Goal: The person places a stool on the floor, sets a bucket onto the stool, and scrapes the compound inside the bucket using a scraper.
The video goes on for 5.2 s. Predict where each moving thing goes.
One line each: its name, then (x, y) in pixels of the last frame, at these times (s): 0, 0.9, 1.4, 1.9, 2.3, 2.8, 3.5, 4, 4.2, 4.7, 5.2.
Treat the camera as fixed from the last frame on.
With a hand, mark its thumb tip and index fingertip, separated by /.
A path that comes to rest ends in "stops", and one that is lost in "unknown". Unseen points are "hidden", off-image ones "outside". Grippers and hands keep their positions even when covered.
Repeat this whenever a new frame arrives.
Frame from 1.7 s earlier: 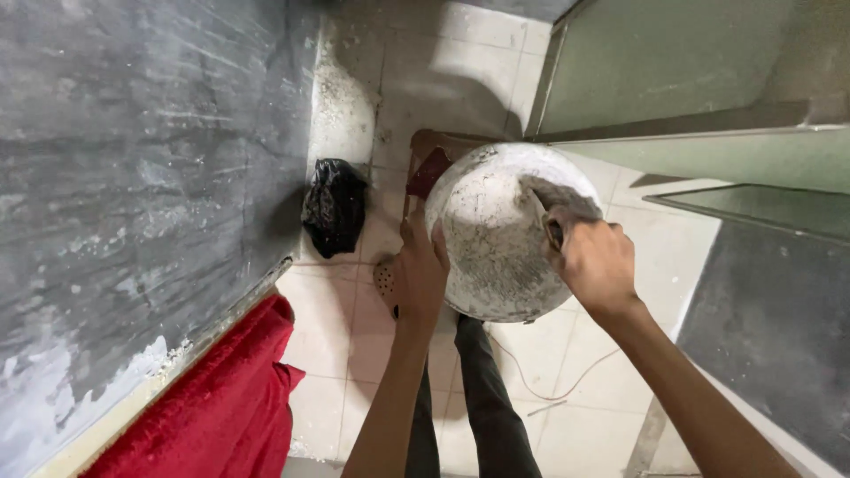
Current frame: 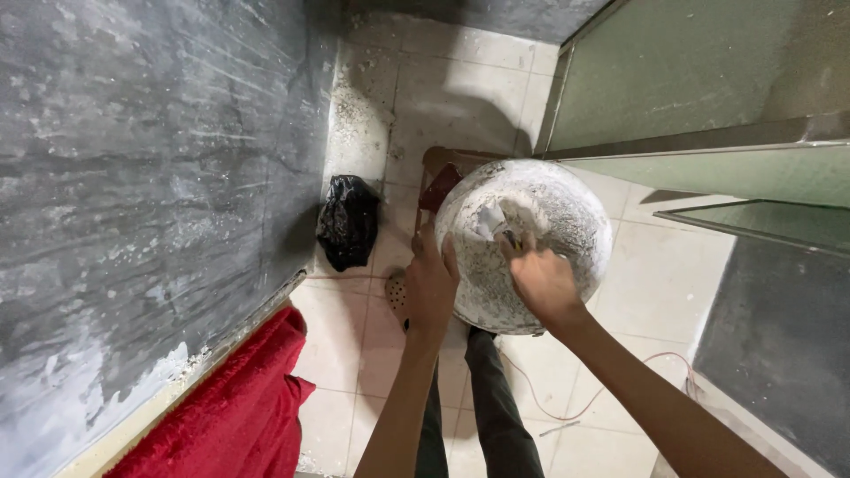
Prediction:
metal scraper with dark handle: (506, 230) (508, 220) (497, 241) (506, 245) (502, 249) (501, 264) (502, 231) (493, 239) (498, 243) (510, 232) (504, 230)
right hand: (535, 270)/(511, 234) (524, 250)/(518, 232) (511, 265)/(509, 250) (514, 267)/(521, 266) (520, 276)/(504, 247) (515, 276)/(514, 266) (521, 259)/(516, 250) (511, 267)/(503, 241) (524, 267)/(521, 264) (523, 268)/(525, 258) (516, 264)/(521, 268)

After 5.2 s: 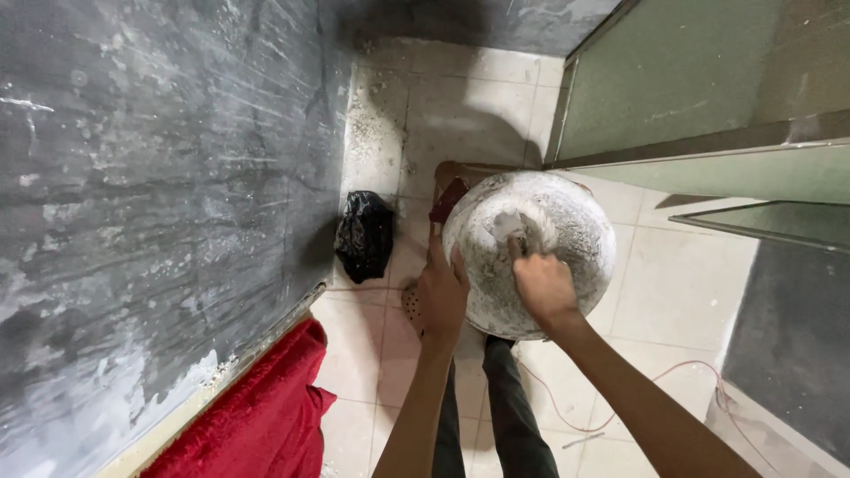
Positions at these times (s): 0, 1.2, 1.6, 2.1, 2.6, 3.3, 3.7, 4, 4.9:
metal scraper with dark handle: (513, 236) (530, 250) (520, 281) (543, 248) (526, 274) (523, 246) (526, 229) (518, 255) (514, 280)
right hand: (526, 270)/(531, 273) (530, 273)/(538, 246) (524, 293)/(532, 282) (549, 283)/(546, 252) (537, 298)/(542, 296) (537, 270)/(526, 238) (539, 274)/(537, 272) (540, 278)/(541, 280) (531, 295)/(526, 279)

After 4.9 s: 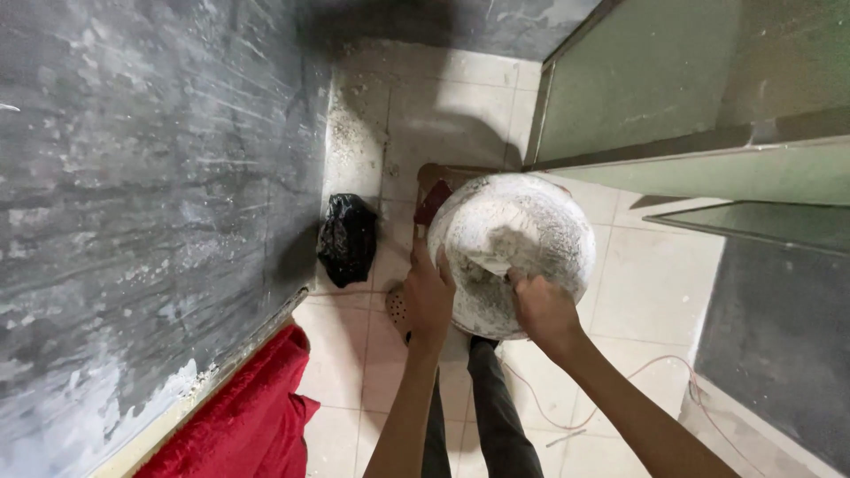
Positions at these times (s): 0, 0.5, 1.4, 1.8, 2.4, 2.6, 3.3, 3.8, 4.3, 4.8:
metal scraper with dark handle: (505, 271) (499, 257) (504, 264) (503, 272) (498, 266) (496, 263) (500, 265) (504, 271) (514, 261) (517, 257)
white plastic bucket: (511, 255) (513, 251) (514, 244) (517, 242) stops
left hand: (444, 247)/(422, 230) (444, 245)/(423, 230) (445, 240)/(428, 232) (444, 238)/(428, 233) (445, 235)/(422, 217) (443, 236)/(423, 221) (448, 236)/(426, 221) (446, 236)/(422, 218) stops
right hand: (522, 285)/(516, 270) (522, 278)/(521, 267) (525, 277)/(517, 269) (511, 287)/(511, 269) (505, 282)/(505, 264) (500, 279)/(510, 266) (510, 279)/(512, 262) (517, 287)/(522, 273) (526, 271)/(530, 271) (533, 277)/(527, 260)

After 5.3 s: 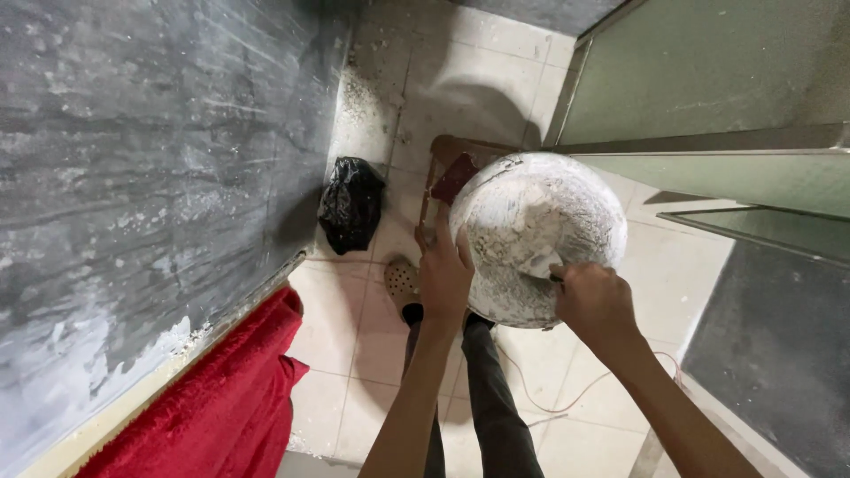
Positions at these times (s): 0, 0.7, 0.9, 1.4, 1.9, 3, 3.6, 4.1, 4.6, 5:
metal scraper with dark handle: (546, 270) (566, 243) (564, 224) (550, 215) (540, 221) (525, 225) (515, 242) (517, 236) (516, 232) (511, 258)
left hand: (464, 229)/(443, 204) (467, 226)/(443, 201) (467, 221)/(445, 195) (466, 229)/(443, 205) (466, 228)/(444, 207) (471, 236)/(448, 219) stops
right hand: (572, 289)/(557, 272) (580, 266)/(578, 259) (578, 256)/(578, 255) (582, 258)/(561, 219) (570, 250)/(545, 221) (548, 255)/(544, 251) (553, 270)/(542, 251) (546, 274)/(528, 252) (547, 267)/(521, 230) (542, 273)/(525, 256)

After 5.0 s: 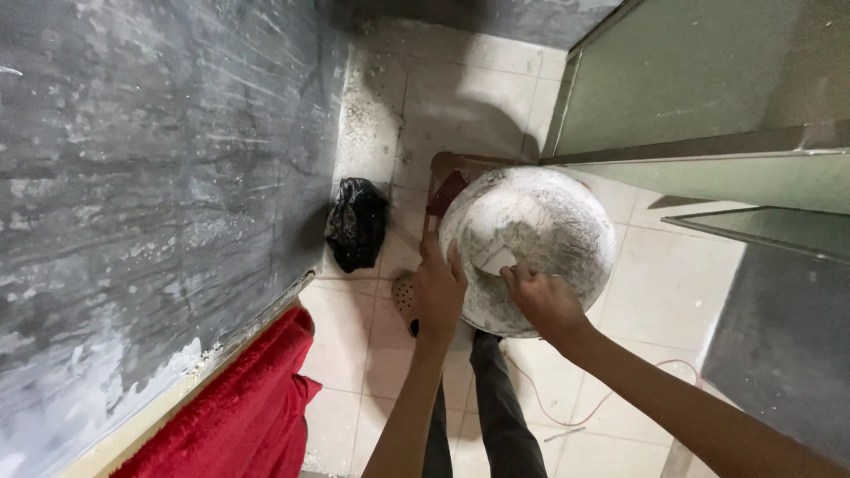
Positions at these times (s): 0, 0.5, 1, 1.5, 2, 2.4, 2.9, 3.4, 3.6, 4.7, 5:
metal scraper with dark handle: (503, 267) (521, 226) (521, 247) (504, 274) (522, 286) (522, 279) (543, 242) (537, 238) (522, 276) (527, 249) (533, 249)
right hand: (534, 280)/(517, 264) (544, 260)/(532, 245) (548, 275)/(533, 252) (531, 294)/(515, 278) (537, 309)/(535, 295) (537, 303)/(531, 291) (551, 273)/(552, 251) (547, 264)/(544, 244) (533, 294)/(531, 276) (540, 271)/(538, 256) (543, 280)/(538, 260)

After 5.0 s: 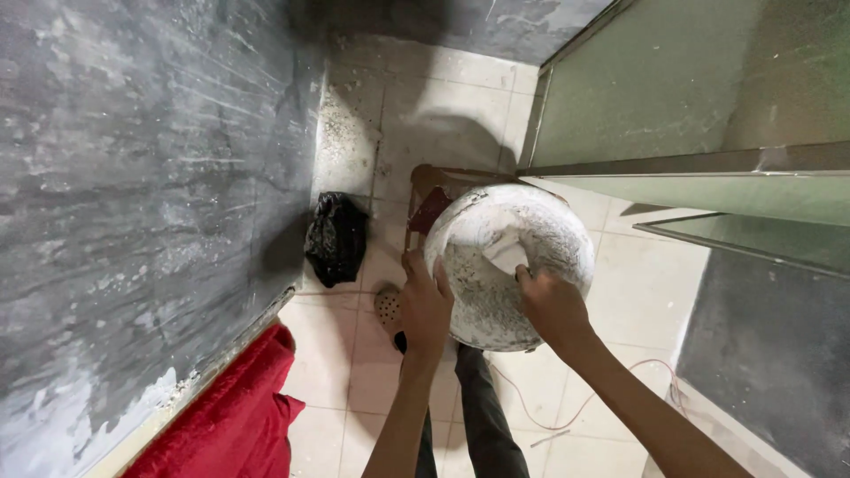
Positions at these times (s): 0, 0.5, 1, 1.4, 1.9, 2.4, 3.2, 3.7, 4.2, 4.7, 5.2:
metal scraper with dark handle: (515, 264) (511, 261) (505, 243) (521, 252) (520, 247) (516, 242) (501, 290) (495, 294) (510, 287) (506, 289) (498, 264)
left hand: (440, 261)/(420, 257) (443, 263)/(423, 255) (446, 262)/(423, 241) (443, 265)/(418, 240) (446, 263)/(423, 245) (444, 262)/(422, 240) (440, 263)/(419, 248) (441, 263)/(420, 251) stops
right hand: (527, 295)/(521, 275) (523, 284)/(521, 274) (510, 263)/(515, 252) (528, 282)/(536, 261) (522, 265)/(529, 257) (530, 264)/(529, 241) (515, 306)/(515, 295) (511, 313)/(509, 305) (523, 310)/(520, 299) (514, 303)/(512, 297) (508, 283)/(509, 284)

